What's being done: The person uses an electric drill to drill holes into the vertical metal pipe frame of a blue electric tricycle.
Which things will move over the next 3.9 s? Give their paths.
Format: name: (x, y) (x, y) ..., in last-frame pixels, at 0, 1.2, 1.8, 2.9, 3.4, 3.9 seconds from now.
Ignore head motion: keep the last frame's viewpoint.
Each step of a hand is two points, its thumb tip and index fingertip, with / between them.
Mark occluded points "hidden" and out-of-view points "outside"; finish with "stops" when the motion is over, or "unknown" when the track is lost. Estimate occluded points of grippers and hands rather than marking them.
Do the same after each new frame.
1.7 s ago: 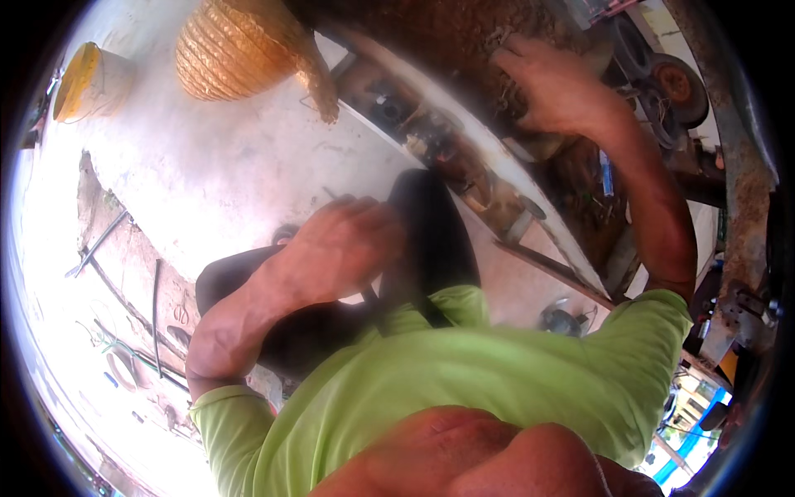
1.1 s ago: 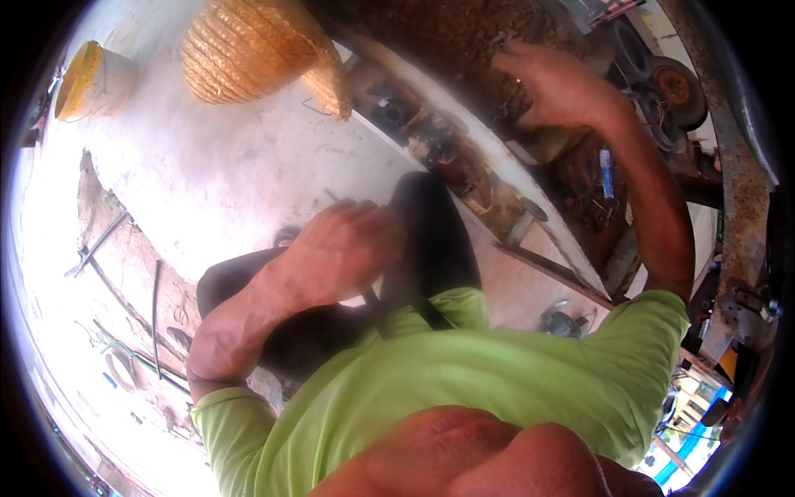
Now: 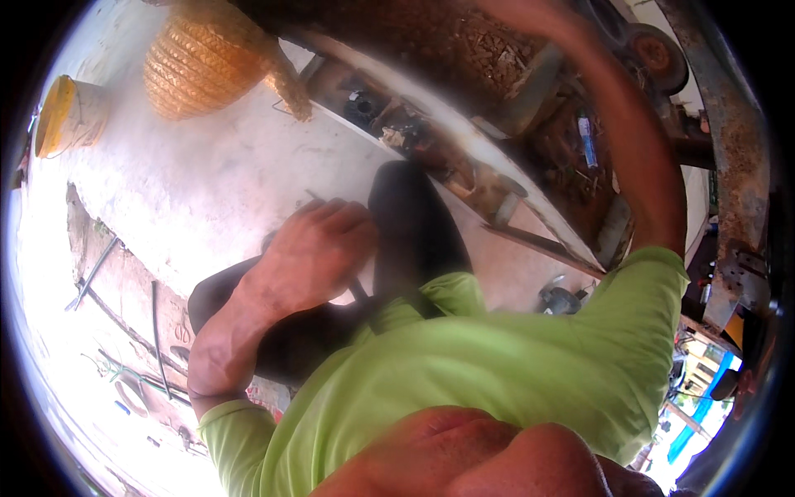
right hand: outside outside (531, 13)/(545, 14) (530, 31)/(542, 22) (513, 35)/(509, 27) outside

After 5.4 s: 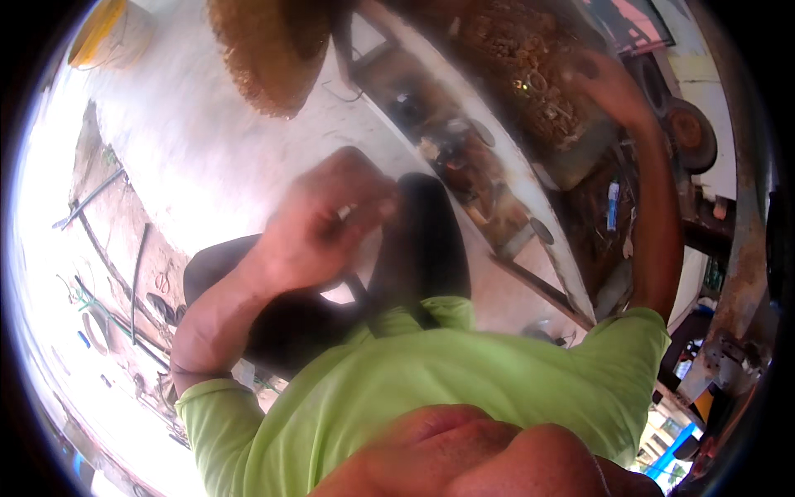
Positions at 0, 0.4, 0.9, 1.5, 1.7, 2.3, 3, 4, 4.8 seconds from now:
left hand: (383, 214)/(387, 199) (241, 161)/(259, 137) (256, 332)/(246, 314) (278, 339)/(269, 331) (274, 351)/(270, 345) (270, 448)/(267, 438) outside unknown
right hand: (569, 71)/(574, 68) (577, 79)/(584, 63) (555, 69)/(557, 55) (429, 167)/(428, 146) (373, 209)/(370, 188) (298, 301)/(293, 279) outside unknown

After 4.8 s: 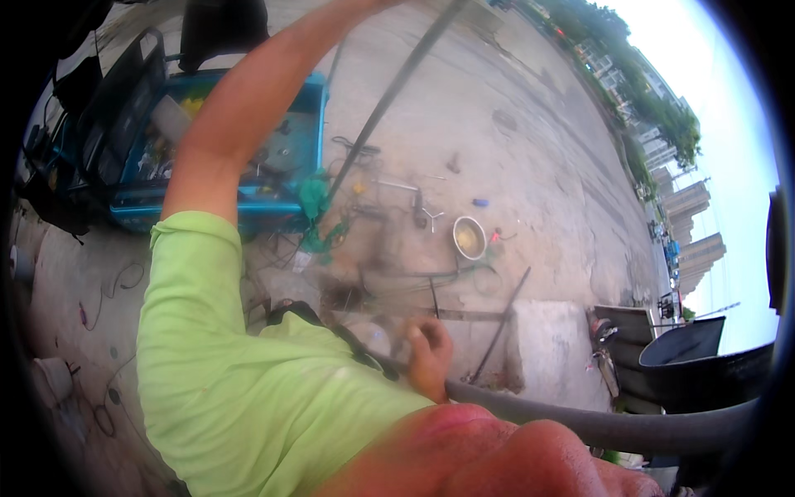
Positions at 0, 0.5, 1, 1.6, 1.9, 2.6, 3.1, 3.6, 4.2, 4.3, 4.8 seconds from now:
small metal bolt: (406, 326) (406, 315) (413, 298) (414, 291) (409, 283) (408, 278) (410, 279) (411, 279) (412, 276) (413, 273) (409, 254)
right hand: (410, 331)/(409, 326) (412, 320)/(410, 317) (417, 304)/(418, 300) (420, 295)/(420, 292) (415, 288)/(416, 285) (416, 280)/(417, 280) (417, 282)/(417, 281) (417, 282)/(417, 281) (416, 277)/(416, 276) (418, 276)/(417, 275) (413, 253)/(414, 252)

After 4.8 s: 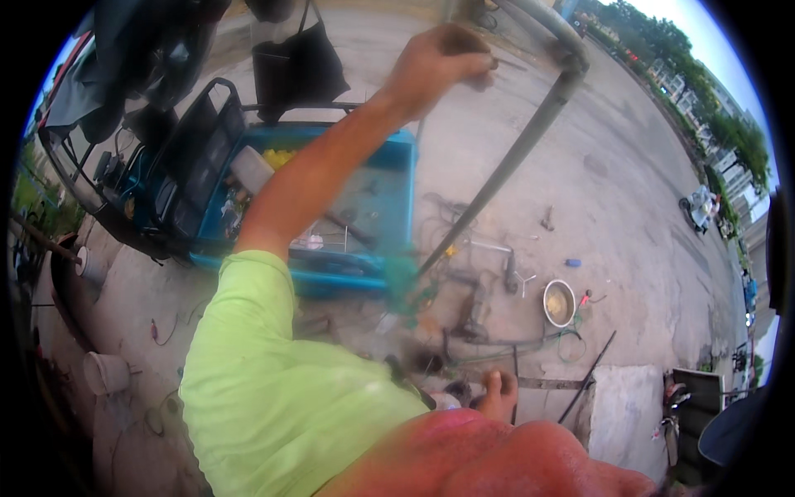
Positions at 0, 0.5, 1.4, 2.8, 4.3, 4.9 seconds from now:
small metal bolt: (489, 372) (407, 312) (453, 348) hidden hidden hidden
left hand: (487, 60)/(488, 58) (381, 287)/(384, 285) (381, 323)/(380, 326) (339, 317)/(336, 319) (341, 310)/(339, 312) (297, 292)/(295, 294)
right hand: (494, 372)/(495, 369) (412, 319)/(417, 307) (456, 351)/(446, 355) (431, 391)/(426, 396) (430, 408)/(429, 410) (415, 377)/(411, 376)

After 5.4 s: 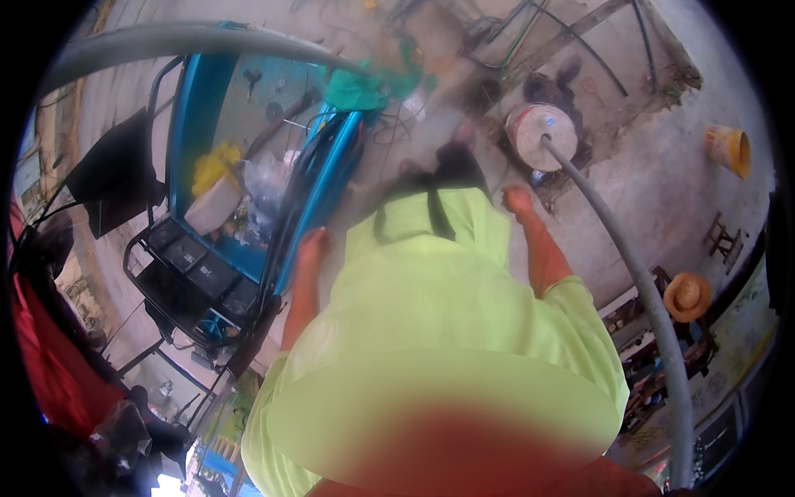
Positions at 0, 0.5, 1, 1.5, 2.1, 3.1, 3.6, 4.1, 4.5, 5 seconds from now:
left hand: (323, 230)/(325, 231) (351, 213)/(352, 215) (345, 190)/(345, 192) (412, 142)/(411, 144) (471, 205)/(473, 200) (571, 284)/(575, 266) (570, 293)/(573, 274) stops
right hand: (503, 187)/(502, 191) (528, 197)/(524, 199) (524, 255)/(519, 251) (559, 251)/(554, 250) (557, 325)/(552, 325) (652, 336)/(648, 334) (671, 330)/(671, 333) (664, 331)/(663, 332) (650, 345)/(651, 350) (650, 345)/(651, 350)

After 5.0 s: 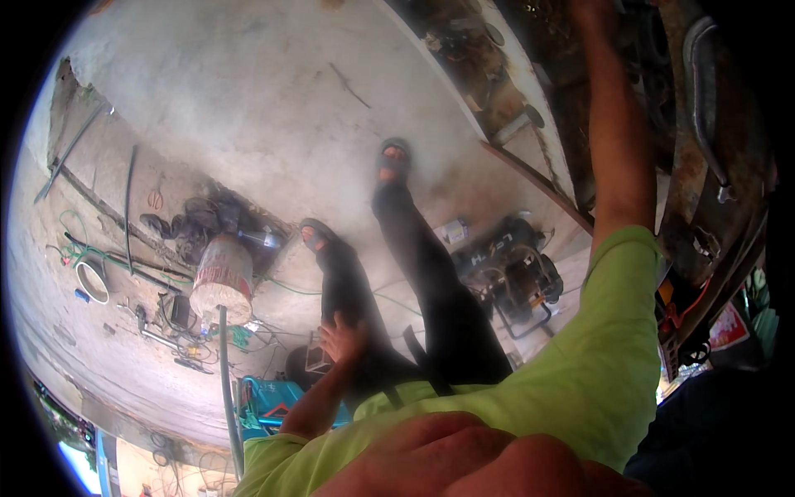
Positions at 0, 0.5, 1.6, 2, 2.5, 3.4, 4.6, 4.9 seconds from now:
small brass-colored fastener: hidden hidden hidden hidden hidden (449, 98) (295, 466) (310, 472)
left hand: (362, 325)/(335, 313) (365, 324)/(337, 313) (361, 324)/(337, 312) (362, 323)/(336, 312) (362, 324)/(337, 312) (354, 319)/(333, 307) (380, 380)/(382, 373) (385, 398)/(386, 393)
right hand: outside outside outside/(603, 3) outside/(606, 5) outside (453, 118)/(448, 113) (296, 468)/(294, 464) (307, 476)/(305, 471)

